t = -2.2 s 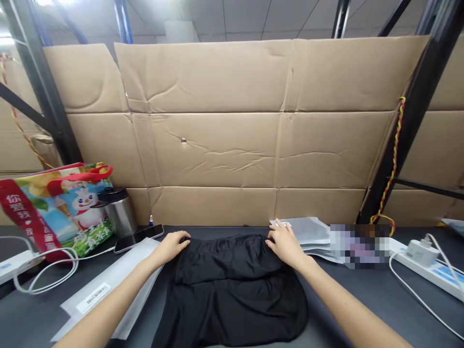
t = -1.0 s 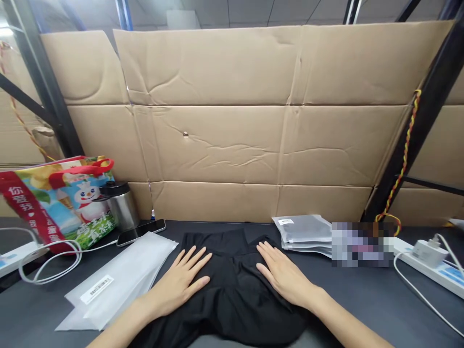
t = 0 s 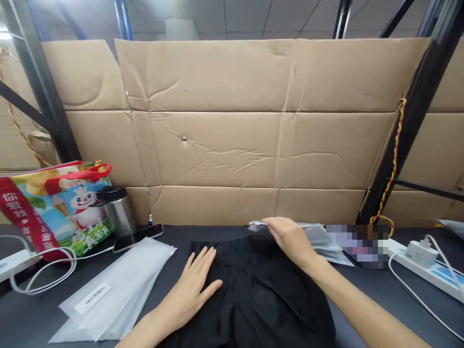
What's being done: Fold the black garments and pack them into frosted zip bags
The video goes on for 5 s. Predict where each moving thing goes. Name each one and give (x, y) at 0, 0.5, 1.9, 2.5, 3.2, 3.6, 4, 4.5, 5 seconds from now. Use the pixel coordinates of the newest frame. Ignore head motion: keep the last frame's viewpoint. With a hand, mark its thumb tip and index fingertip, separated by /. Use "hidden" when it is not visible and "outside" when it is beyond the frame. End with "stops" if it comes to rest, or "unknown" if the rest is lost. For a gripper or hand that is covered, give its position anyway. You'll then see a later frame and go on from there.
black garment: hidden hidden (239, 274) (243, 296) (248, 316) (243, 305) (242, 307) (226, 272) (211, 265)
frosted zip bag: (284, 229) (248, 248) (243, 259) (244, 260) (243, 260) (178, 239) (131, 273) (126, 276) (120, 276)
left hand: (217, 281)/(220, 251) (211, 260)/(216, 262) (220, 274)/(226, 264) (233, 270)/(238, 255) (218, 246)/(218, 245) (156, 231)/(150, 236) (116, 267)/(124, 248) (136, 281)/(150, 264) (197, 267)/(208, 255)
right hand: (270, 228)/(261, 225) (221, 263)/(216, 260) (246, 265)/(241, 259) (262, 323)/(249, 313) (263, 335)/(236, 303) (271, 335)/(236, 302) (275, 334)/(235, 302) (235, 280)/(222, 253) (207, 254)/(206, 243)

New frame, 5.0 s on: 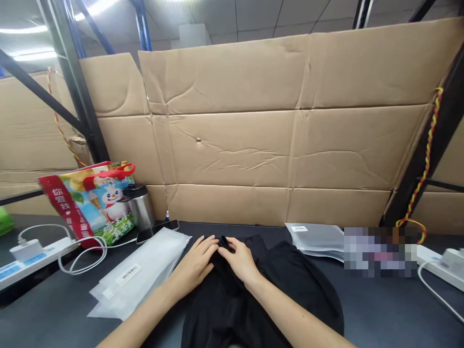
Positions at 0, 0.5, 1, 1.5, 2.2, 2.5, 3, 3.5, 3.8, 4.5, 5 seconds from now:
black garment: (225, 259) (239, 246) (237, 248) (248, 250) (252, 250) (262, 288) (247, 289) stops
frosted zip bag: (316, 237) (316, 237) (316, 237) (316, 237) (316, 237) (316, 237) (316, 237) (316, 237) (315, 231) (256, 230) (246, 232)
left hand: (211, 260)/(222, 249) (203, 237)/(211, 238) (219, 266)/(229, 253) (211, 236)/(214, 229) (206, 234)/(207, 237) (192, 288)/(195, 293) (236, 312)/(244, 272) (235, 310)/(244, 272) (238, 324)/(247, 280) (231, 238)/(232, 238) (225, 242)/(227, 242)
right hand: (220, 248)/(219, 238) (262, 223)/(258, 217) (251, 248)/(246, 246) (291, 233)/(290, 228) (298, 235)/(294, 239) (331, 297)/(329, 300) (278, 290)/(275, 259) (313, 252)/(307, 234) (325, 238)/(314, 232) (240, 240)/(234, 235) (271, 240)/(264, 244)

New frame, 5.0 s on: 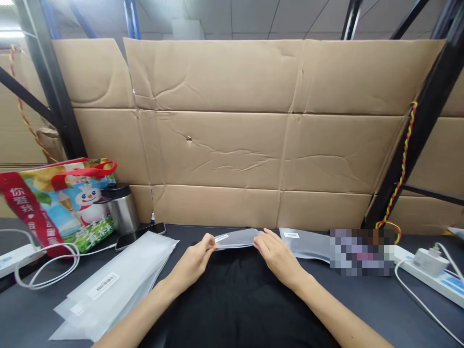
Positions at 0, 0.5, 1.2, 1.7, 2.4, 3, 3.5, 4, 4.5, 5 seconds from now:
black garment: hidden hidden (238, 252) (234, 272) (250, 294) (250, 292) (250, 288) (208, 267) (213, 266) (234, 255)
frosted zip bag: (238, 239) (237, 245) (241, 242) (241, 244) (239, 248) (185, 233) (119, 268) stops
left hand: (215, 248)/(217, 248) (222, 263)/(225, 244) (234, 239)/(239, 237) (228, 254)/(233, 246) (223, 280)/(234, 261) (140, 253)/(166, 234) (136, 304)/(160, 286) (194, 299)/(196, 260) (204, 287)/(211, 253) (207, 271)/(213, 263)
right hand: (262, 245)/(255, 248) (265, 252)/(258, 249) (244, 250)/(241, 241) (247, 276)/(240, 272) (280, 302)/(250, 276) (280, 302)/(251, 278) (267, 292)/(245, 274) (214, 241)/(214, 226) (220, 274)/(215, 253) (262, 247)/(262, 230)

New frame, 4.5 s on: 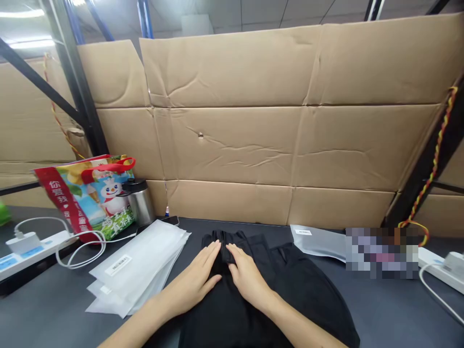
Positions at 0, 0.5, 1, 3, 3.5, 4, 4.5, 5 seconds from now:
black garment: (225, 256) (246, 247) (240, 247) (258, 282) (258, 255) stops
frosted zip bag: (319, 242) (319, 242) (319, 242) (319, 242) (319, 242) (316, 227) (263, 221) (252, 222)
left hand: (217, 275)/(222, 244) (218, 261)/(224, 253) (208, 257)/(216, 250) (222, 290)/(236, 268) (228, 306)/(241, 274) (234, 282)/(246, 256) (243, 219)/(245, 223) (229, 224)/(231, 229)
right hand: (231, 265)/(226, 245) (272, 240)/(273, 224) (274, 240)/(267, 233) (287, 271)/(277, 252) (296, 270)/(288, 252) (310, 222)/(306, 226) (259, 221)/(256, 219) (283, 225)/(276, 225)

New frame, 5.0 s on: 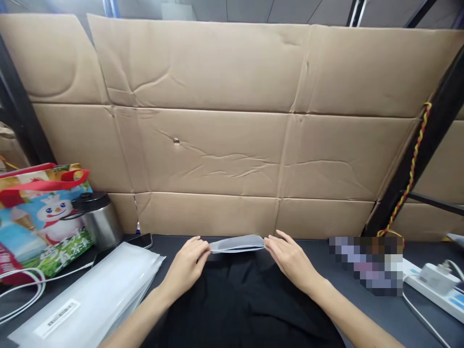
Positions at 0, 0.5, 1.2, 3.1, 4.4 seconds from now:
black garment: hidden hidden (239, 257) (249, 317) (203, 290)
frosted zip bag: (237, 244) (235, 247) (235, 255) (95, 295) (94, 299)
left hand: (210, 251)/(212, 257) (214, 253)/(217, 259) (223, 260)/(231, 257) outside/(100, 330) (189, 321)/(195, 313)
right hand: (271, 248)/(263, 247) (254, 252)/(249, 252) (246, 257)/(244, 251) (260, 345)/(239, 293) (209, 289)/(207, 288)

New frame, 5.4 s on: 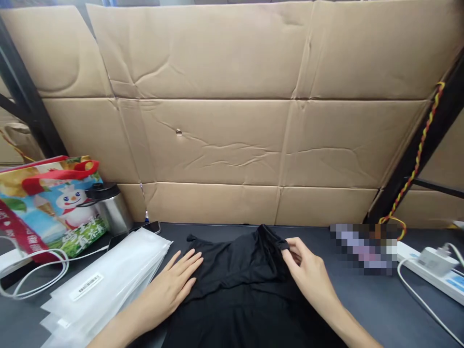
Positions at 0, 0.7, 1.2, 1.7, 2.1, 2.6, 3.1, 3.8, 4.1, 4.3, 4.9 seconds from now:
black garment: (239, 261) (238, 267) (243, 297) (250, 303) (241, 295) (234, 295) (234, 294) (238, 295) stops
left hand: (192, 281)/(207, 260) (202, 241)/(203, 241) unknown
right hand: (284, 251)/(281, 250) (278, 238)/(276, 240) (333, 311)/(321, 305) (293, 275)/(280, 265) (272, 282)/(273, 257) (246, 239)/(253, 248) (258, 241)/(261, 253) (249, 274)/(251, 252) (253, 277)/(255, 252) (266, 289)/(271, 256) (281, 258)/(285, 244)

